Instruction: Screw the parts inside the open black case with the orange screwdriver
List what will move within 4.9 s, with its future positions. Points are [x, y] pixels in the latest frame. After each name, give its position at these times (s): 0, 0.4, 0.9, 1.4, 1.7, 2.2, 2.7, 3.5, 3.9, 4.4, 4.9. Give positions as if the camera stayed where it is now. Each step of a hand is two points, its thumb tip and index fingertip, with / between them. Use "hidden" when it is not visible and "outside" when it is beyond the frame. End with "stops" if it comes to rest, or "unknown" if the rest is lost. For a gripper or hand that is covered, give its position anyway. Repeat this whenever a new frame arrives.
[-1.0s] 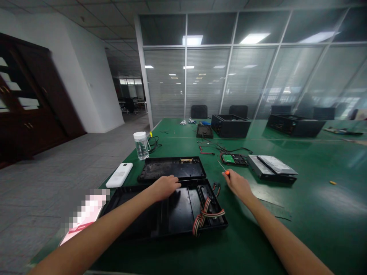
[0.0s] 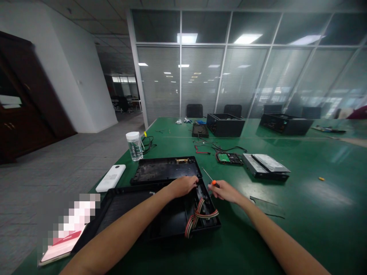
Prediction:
black plastic case panel with ribbon cable: [155, 216] [153, 215] [153, 215] [153, 215] [153, 215] [153, 215] [153, 215] [153, 215] [155, 218] [159, 217] [157, 171]
black plastic case panel with small gold circuit board: [167, 170] [167, 170] [167, 170] [167, 170] [167, 170] [167, 170] [167, 170] [167, 170] [167, 170] [166, 165] [161, 208]
orange and black screwdriver: [214, 183] [219, 177] [217, 168] [213, 180] [212, 181] [201, 179] [201, 178] [225, 178] [229, 263] [239, 245] [232, 213]
left hand: [196, 186]/[198, 184] [196, 187]/[198, 189] [195, 189]/[197, 189] [195, 189]/[197, 188] [194, 189]/[197, 189] [195, 189]/[196, 189] [194, 189]/[196, 189] [173, 200]/[172, 198] [178, 180]/[174, 178] [172, 179]/[172, 176] [171, 247]/[172, 245]
right hand: [209, 186]/[214, 195] [213, 179]/[213, 185] [228, 173]/[225, 170] [221, 174]/[221, 177] [220, 176]/[219, 178] [200, 168]/[207, 169] [199, 166]/[209, 170] [215, 186]/[218, 189] [235, 248]/[220, 242] [236, 235]/[226, 231] [204, 194]/[197, 185]

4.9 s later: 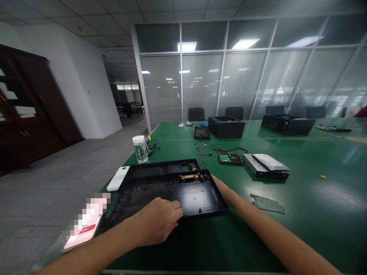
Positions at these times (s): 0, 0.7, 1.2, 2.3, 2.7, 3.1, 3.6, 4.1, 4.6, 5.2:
black plastic case panel with small gold circuit board: [166, 197] [168, 206] stops
orange and black screwdriver: [230, 205] [226, 183] [223, 183] [225, 178] [220, 177] [215, 181] [207, 177] [199, 175] [200, 173] [209, 177]
left hand: [176, 226]/[176, 225] [199, 196]/[200, 188] [199, 189]/[200, 191] [200, 187]/[201, 190] [198, 188]/[200, 185] stops
right hand: [204, 189]/[198, 182] [225, 183]/[219, 179] [221, 182]/[217, 179] [221, 180]/[220, 179] [226, 173]/[226, 175] [221, 176]/[222, 180] [208, 170]/[213, 174] [196, 166]/[203, 166] [197, 165]/[204, 167] [215, 170]/[215, 175]

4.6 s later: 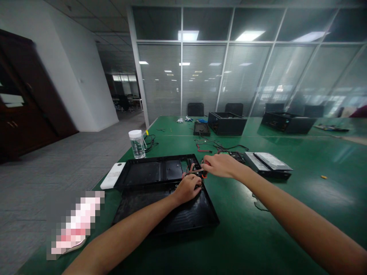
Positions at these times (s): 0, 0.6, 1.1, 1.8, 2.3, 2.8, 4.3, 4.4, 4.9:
black plastic case panel with ribbon cable: [159, 172] [159, 172] [159, 172] [160, 170] [164, 169] [164, 214] [160, 206] [161, 206] [155, 207]
black plastic case panel with small gold circuit board: [165, 209] [165, 209] [165, 209] [179, 222] [172, 192] hidden [167, 168] stops
orange and black screwdriver: [204, 174] [214, 178] [239, 158] [246, 257] [214, 203] hidden [217, 185] [216, 186] [224, 177]
left hand: [200, 189]/[202, 184] [200, 189]/[202, 187] [204, 196]/[204, 198] [171, 184]/[172, 177] [177, 189]/[176, 185] [175, 250]/[179, 249] [179, 184]/[179, 186] [181, 183]/[182, 185] [196, 181]/[198, 181]
right hand: [201, 165]/[208, 167] [221, 170]/[220, 175] [240, 165]/[238, 165] [244, 252]/[237, 250] [216, 204]/[212, 202] unknown

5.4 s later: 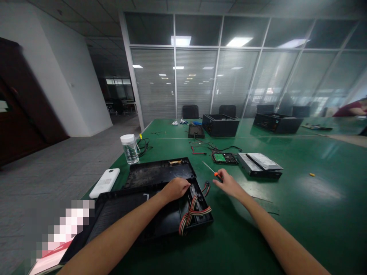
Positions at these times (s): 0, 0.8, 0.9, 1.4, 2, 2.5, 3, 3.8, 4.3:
orange and black screwdriver: [216, 174] [204, 180] [204, 180] [197, 177] [198, 178] [196, 177] [195, 177] [192, 176] [189, 176]
right hand: [216, 181]/[217, 178] [214, 175]/[214, 176] [213, 176]/[213, 177] [201, 173]/[203, 171] [202, 172]/[203, 171] [200, 172]/[202, 170] [198, 171]/[200, 170] [193, 169]/[197, 166] [186, 170]/[194, 166]

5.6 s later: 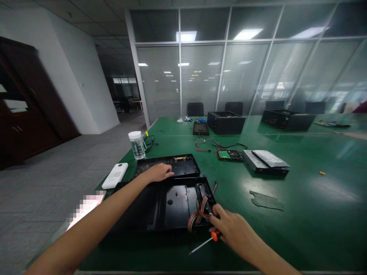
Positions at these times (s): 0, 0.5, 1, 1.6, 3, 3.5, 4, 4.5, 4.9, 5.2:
black plastic case panel with ribbon cable: [159, 206] [166, 216] [159, 170] [158, 166] stops
black plastic case panel with small gold circuit board: [167, 167] [164, 164] [163, 208] [162, 201] stops
orange and black screwdriver: [214, 236] [234, 236] [228, 201] [224, 177] [221, 176] [219, 174] [216, 168] [216, 166] [209, 175] [209, 174]
left hand: [174, 176]/[170, 176] [172, 177]/[172, 175] [172, 242]/[172, 240] [185, 205]/[185, 194] [194, 180]/[197, 180] [195, 179]/[195, 183] [196, 180]/[197, 183] [195, 181]/[196, 184] [194, 181]/[195, 177] [194, 181]/[196, 177]
right hand: [219, 231]/[213, 226] [232, 227]/[229, 228] [205, 186]/[198, 183] [226, 179]/[222, 174] [218, 176]/[214, 175] [217, 174]/[213, 172] [217, 174]/[218, 170] [223, 163]/[224, 166] [215, 169]/[217, 174] [216, 168]/[217, 174]

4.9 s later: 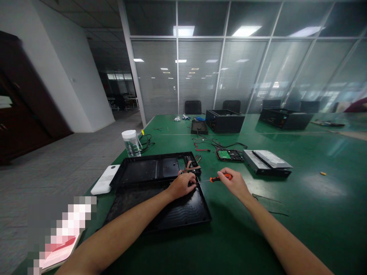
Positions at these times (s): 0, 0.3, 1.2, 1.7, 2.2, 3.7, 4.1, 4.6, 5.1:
black plastic case panel with ribbon cable: [154, 169] [154, 169] [154, 169] [154, 169] [154, 169] [154, 169] [156, 170] [159, 177] [158, 229]
black plastic case panel with small gold circuit board: [157, 209] [157, 209] [157, 209] [157, 209] [157, 209] [158, 207] [177, 226] [167, 199] hidden
orange and black screwdriver: [212, 180] [212, 179] [207, 178] [197, 172] [198, 173] [208, 236] outside [209, 206] hidden
left hand: [195, 186]/[196, 181] [195, 186]/[197, 182] [195, 186]/[197, 183] [195, 186]/[196, 183] [195, 186]/[196, 183] [189, 173]/[189, 170] [164, 186]/[166, 181] [175, 202]/[173, 197] [166, 270]/[169, 270]
right hand: [219, 173]/[221, 178] [220, 172]/[221, 178] [211, 170]/[215, 176] [190, 160]/[200, 162] [194, 161]/[204, 163] [205, 230]/[203, 225] [243, 258]/[236, 259] [213, 208]/[208, 205] unknown

